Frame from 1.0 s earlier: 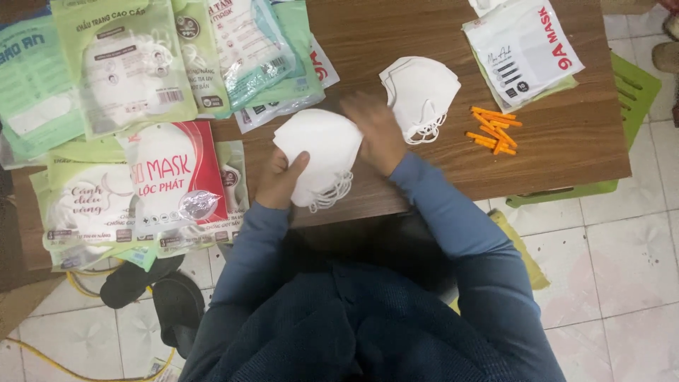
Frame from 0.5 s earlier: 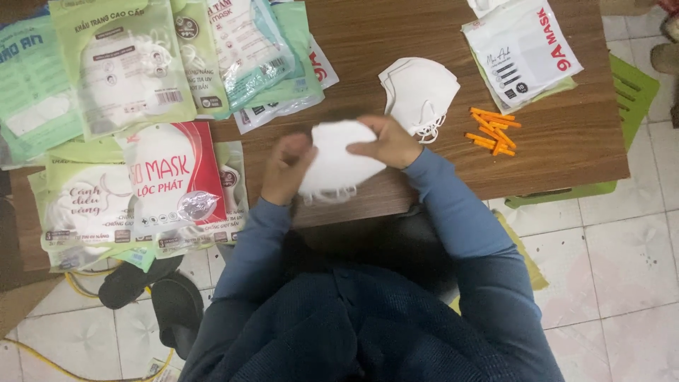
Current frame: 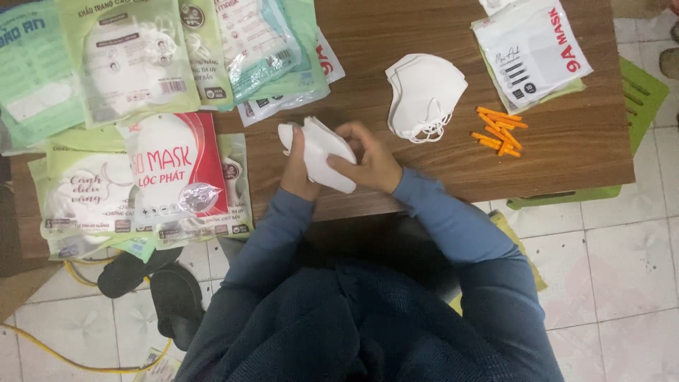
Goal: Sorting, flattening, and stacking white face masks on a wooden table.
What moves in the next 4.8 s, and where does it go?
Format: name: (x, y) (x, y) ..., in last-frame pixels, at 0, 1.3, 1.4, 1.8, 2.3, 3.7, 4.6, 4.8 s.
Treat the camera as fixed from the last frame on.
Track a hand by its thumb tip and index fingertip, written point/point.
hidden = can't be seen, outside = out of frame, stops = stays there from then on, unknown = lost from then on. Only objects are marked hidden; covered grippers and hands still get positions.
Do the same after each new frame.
left hand: (297, 123)/(318, 129) (292, 126)/(321, 124) (292, 126)/(321, 124) (286, 124)/(319, 118) (287, 127)/(318, 119) (283, 126)/(315, 120) stops
right hand: (331, 159)/(335, 133) (338, 156)/(337, 144) (340, 156)/(338, 143) (340, 145)/(333, 130) (338, 151)/(331, 126) (334, 153)/(328, 120) (336, 149)/(328, 128) (331, 159)/(327, 130)

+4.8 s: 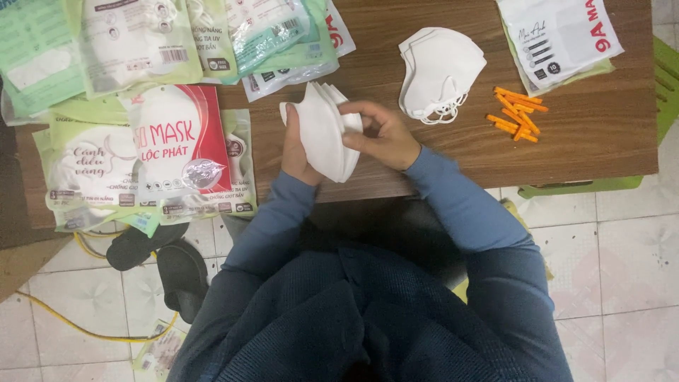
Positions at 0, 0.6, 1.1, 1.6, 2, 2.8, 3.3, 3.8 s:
stack of white face masks: (327, 131) (324, 130) (324, 130) (323, 130) (324, 130) (336, 122) (333, 107) (425, 87)
left hand: (292, 98)/(323, 95) (288, 100)/(322, 93) (285, 100)/(321, 94) (284, 100)/(321, 95) (285, 102)/(317, 95) (347, 142)/(313, 98) (348, 130)/(320, 112) (339, 143)/(329, 120)
right hand: (342, 139)/(338, 107) (349, 125)/(340, 102) (350, 121)/(341, 106) (350, 125)/(340, 103) (348, 125)/(340, 98) (356, 129)/(355, 118) (355, 115)/(359, 84) (430, 71)/(466, 17)

